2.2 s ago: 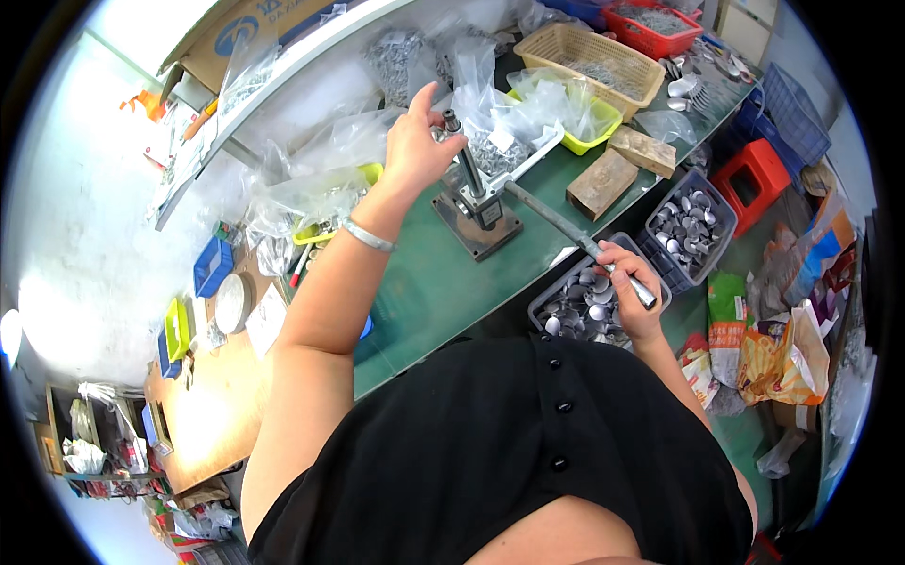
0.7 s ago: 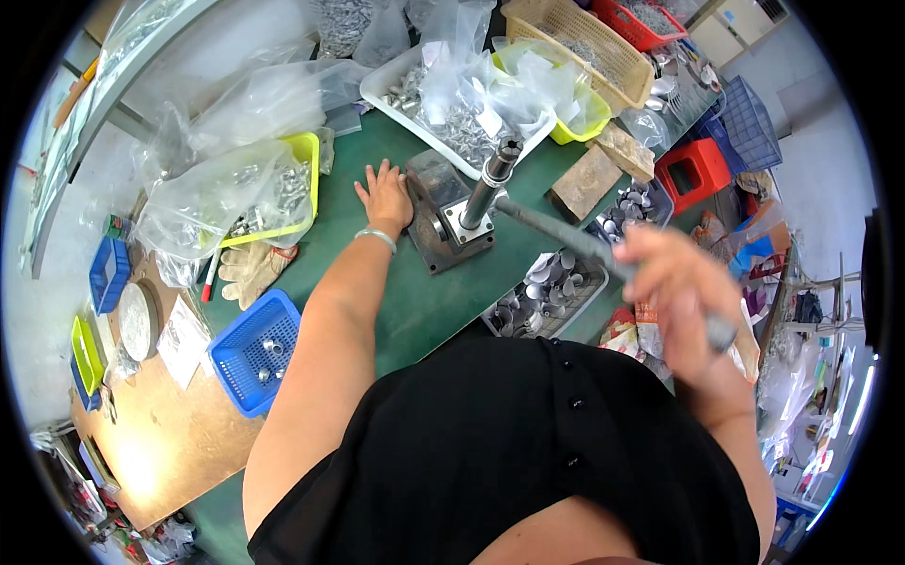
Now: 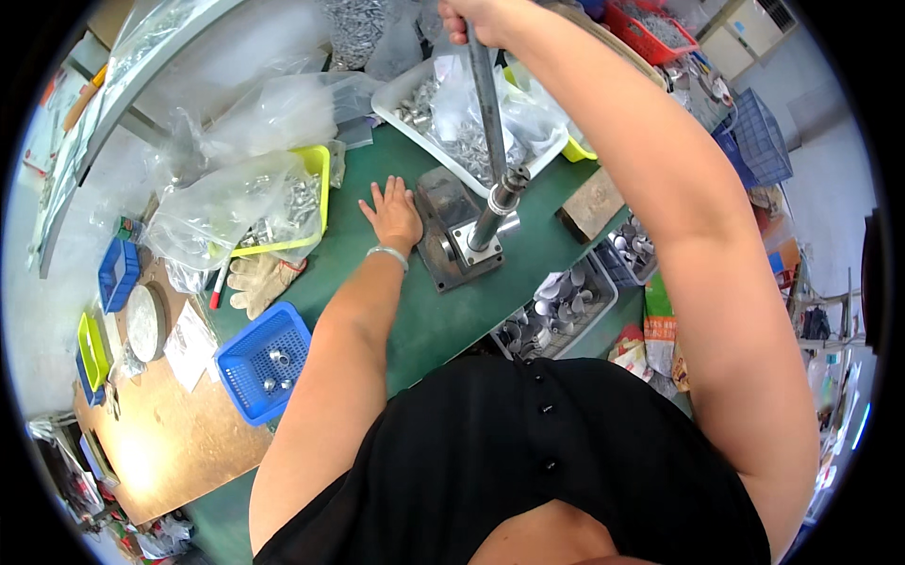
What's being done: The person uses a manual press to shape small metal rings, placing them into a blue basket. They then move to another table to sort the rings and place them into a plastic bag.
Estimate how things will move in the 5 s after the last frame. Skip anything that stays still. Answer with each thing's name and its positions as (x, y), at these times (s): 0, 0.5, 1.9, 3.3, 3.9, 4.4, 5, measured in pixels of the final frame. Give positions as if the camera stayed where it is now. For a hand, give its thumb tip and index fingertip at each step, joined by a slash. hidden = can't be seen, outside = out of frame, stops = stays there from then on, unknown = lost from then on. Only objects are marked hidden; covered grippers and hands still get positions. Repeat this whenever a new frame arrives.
long steel press lever: (485, 92) (587, 322) (611, 261) (521, 94) (616, 188) (580, 325) (582, 333)
small silver metal ring: (501, 202) (501, 202) (501, 202) (501, 202) (501, 202) (501, 202) (496, 182)
left hand: (407, 194)/(400, 180) (410, 191)/(401, 178) (408, 193)/(400, 180) (411, 196)/(403, 182) (406, 192)/(399, 179) (401, 186)/(385, 170) (504, 208)/(493, 160)
right hand: outside (639, 424)/(640, 415) (663, 274)/(665, 291) outside (667, 86)/(661, 129) (608, 425)/(608, 399) (604, 400)/(603, 389)

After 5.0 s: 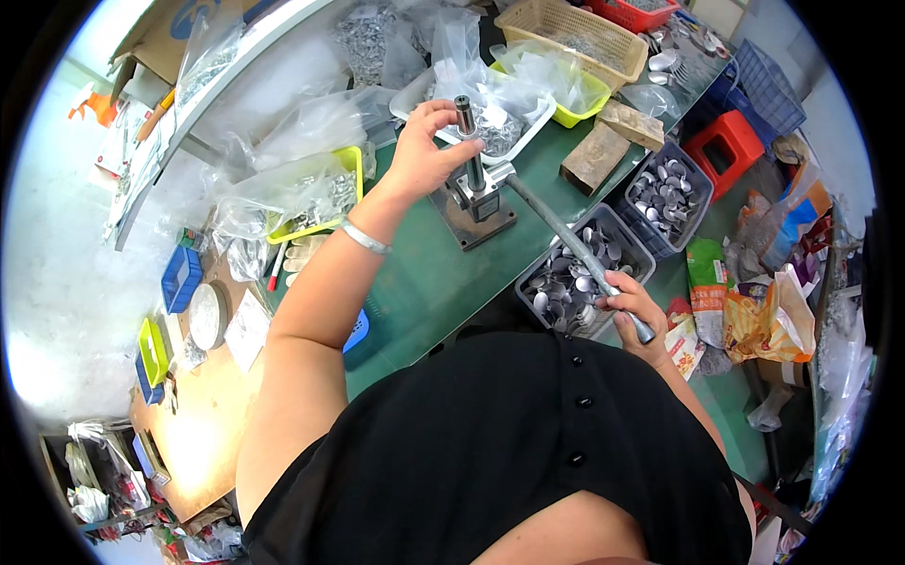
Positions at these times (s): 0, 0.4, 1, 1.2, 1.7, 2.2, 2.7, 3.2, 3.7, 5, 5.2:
long steel press lever: (577, 250) (579, 250) (568, 241) (564, 236) (584, 235) (612, 232) (618, 227) (623, 226) (614, 233) (580, 247) (581, 248)
small silver metal ring: (467, 130) (450, 85) (334, 166) (294, 236) (337, 320) (337, 321) (337, 321) (337, 321) hidden hidden hidden
small silver metal ring: (324, 320) (324, 320) (324, 320) (324, 320) (324, 320) (324, 320) (326, 321) (322, 323) (297, 294) (461, 91) (456, 76)
left hand: (477, 147)/(465, 118) (468, 104)/(450, 81) (365, 169)/(324, 153) (321, 234)/(288, 226) (348, 328)/(339, 313) (325, 330)/(324, 304) (332, 325)/(333, 311) (330, 323)/(327, 317) (319, 293)/(299, 267) (470, 108)/(465, 87) (464, 99)/(462, 76)
right hand: (613, 314)/(611, 304) (609, 312)/(607, 303) (610, 308)/(604, 302) (613, 302)/(607, 294) (644, 307)/(636, 279) (665, 303)/(661, 271) (671, 297)/(670, 267) (673, 293)/(672, 265) (660, 295)/(662, 269) (612, 309)/(609, 287) (611, 309)/(609, 287)

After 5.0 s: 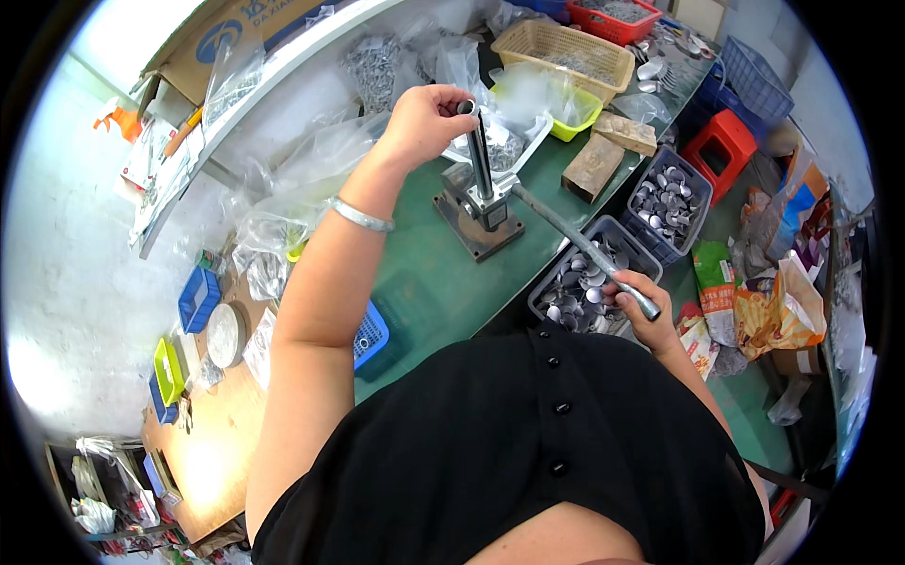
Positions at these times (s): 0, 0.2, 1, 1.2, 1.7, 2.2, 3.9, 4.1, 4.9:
long steel press lever: (583, 243) (584, 244) (580, 242) (578, 240) (525, 139) (481, 92) (471, 81) (486, 88) (571, 230)
small silver metal ring: (465, 107) (461, 94) (470, 147) stops
left hand: (474, 123)/(469, 105) (469, 114)/(465, 96) (422, 196)/(413, 184) (437, 205)/(423, 195) (441, 203)/(437, 201) (440, 204)/(440, 203) (442, 204)/(439, 200) stops
right hand: (618, 298)/(614, 278) (618, 298)/(613, 278) (624, 302)/(617, 273) (632, 305)/(621, 280) (570, 114)/(573, 136) (444, 28)/(463, 39) outside/(452, 17) outside/(488, 26) (664, 278)/(656, 300)

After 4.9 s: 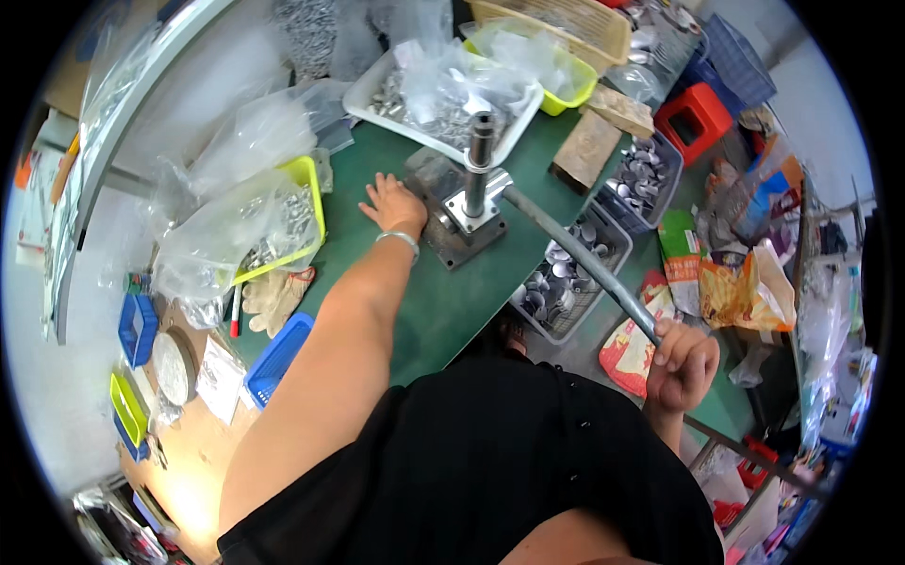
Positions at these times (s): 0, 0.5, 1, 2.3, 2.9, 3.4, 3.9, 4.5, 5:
long steel press lever: (594, 268) (505, 59) (645, 151) (592, 115) (559, 130) (600, 290) (610, 302) (611, 303) (607, 317)
small silver metal ring: (478, 165) (478, 165) (478, 165) (478, 165) (478, 165) (478, 165) (491, 164) (593, 165) (333, 522)
left hand: (400, 187)/(390, 177) (401, 189)/(395, 181) (398, 183)/(388, 173) (400, 182)/(393, 174) (401, 188)/(394, 179) (392, 179)/(374, 169) (479, 170)/(457, 128) (501, 133)/(497, 76) (329, 409)/(283, 418)
right hand: (704, 354)/(686, 368) outside (750, 71)/(723, 122) outside/(656, 16) (704, 107)/(697, 159) (644, 376)/(638, 372) (635, 366)/(630, 366) (624, 360)/(628, 362) (621, 366)/(642, 317)

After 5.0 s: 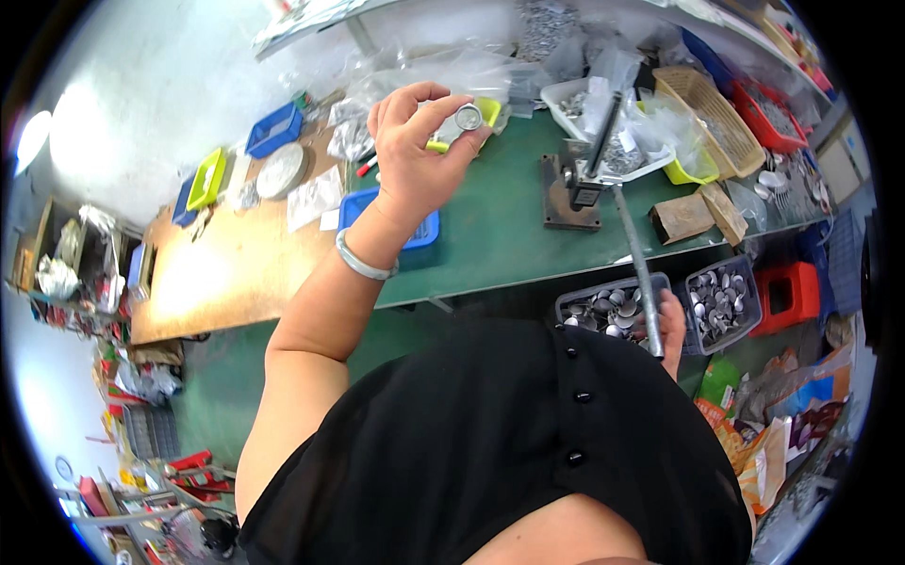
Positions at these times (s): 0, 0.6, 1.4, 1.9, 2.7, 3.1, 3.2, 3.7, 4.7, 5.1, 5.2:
handful of silver metal rings: (400, 237) (400, 237) (398, 234) hidden hidden hidden hidden (273, 353) outside outside outside
left hand: (478, 131)/(469, 102) (283, 339)/(286, 329) (310, 438)/(311, 434) (331, 479)/(330, 477) (352, 517)/(351, 515) (364, 528)/(362, 527) (366, 531)/(364, 530) (328, 543)/(326, 538) outside outside outside
right hand: (629, 343)/(664, 304) (434, 231)/(430, 216) (405, 235)/(396, 232) (401, 239)/(389, 241) (401, 233)/(389, 230) (385, 209)/(375, 201) (376, 208)/(366, 199) (269, 346)/(260, 353) outside outside outside

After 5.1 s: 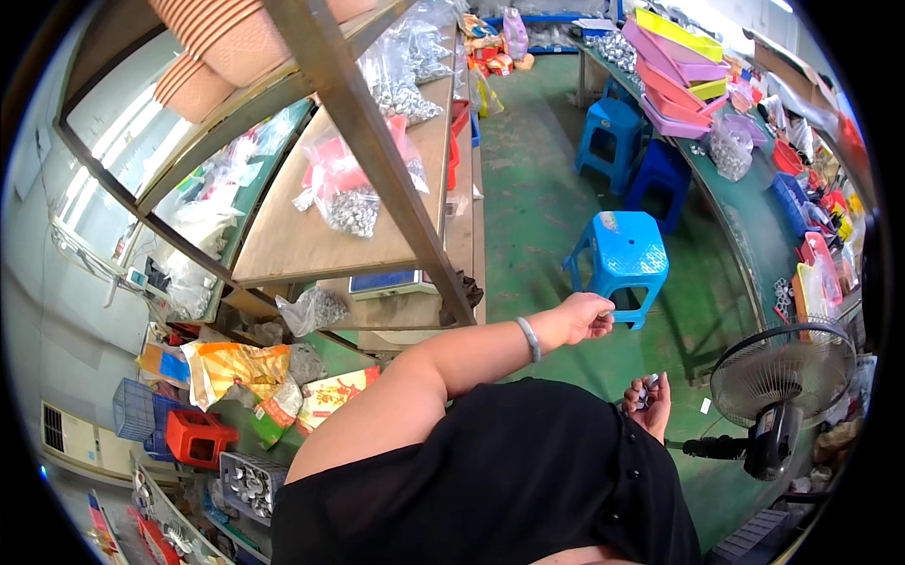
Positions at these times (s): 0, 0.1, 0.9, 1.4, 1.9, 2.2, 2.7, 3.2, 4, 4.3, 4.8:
small silver metal ring: hidden hidden hidden hidden (605, 150) (659, 159) (716, 187) (718, 199) hidden hidden hidden
handful of silver metal rings: (645, 394) (647, 389) (627, 265) (641, 239) (669, 237) (706, 241) hidden hidden hidden hidden (737, 208)
wide silver metal ring: hidden hidden hidden hidden hidden hidden (731, 209) (728, 206) (726, 191) (727, 187) (732, 181)
left hand: (611, 303)/(608, 308) (616, 289)/(613, 294) (589, 205)/(589, 207) (550, 190)/(548, 191) (610, 153)/(611, 153) (664, 163)/(663, 161) (717, 190)/(719, 188) (715, 200)/(721, 196) (726, 180)/(725, 191) (728, 180)/(728, 187) (730, 172)/(734, 181)
right hand: (663, 373)/(648, 379) (665, 368)/(652, 373) (636, 249)/(627, 253) (642, 222)/(638, 224) (677, 224)/(675, 228) (716, 229)/(711, 236) (728, 208)/(733, 208) (725, 212)/(736, 210) (722, 192)/(730, 189) (723, 187)/(730, 184) (736, 202)/(739, 202)

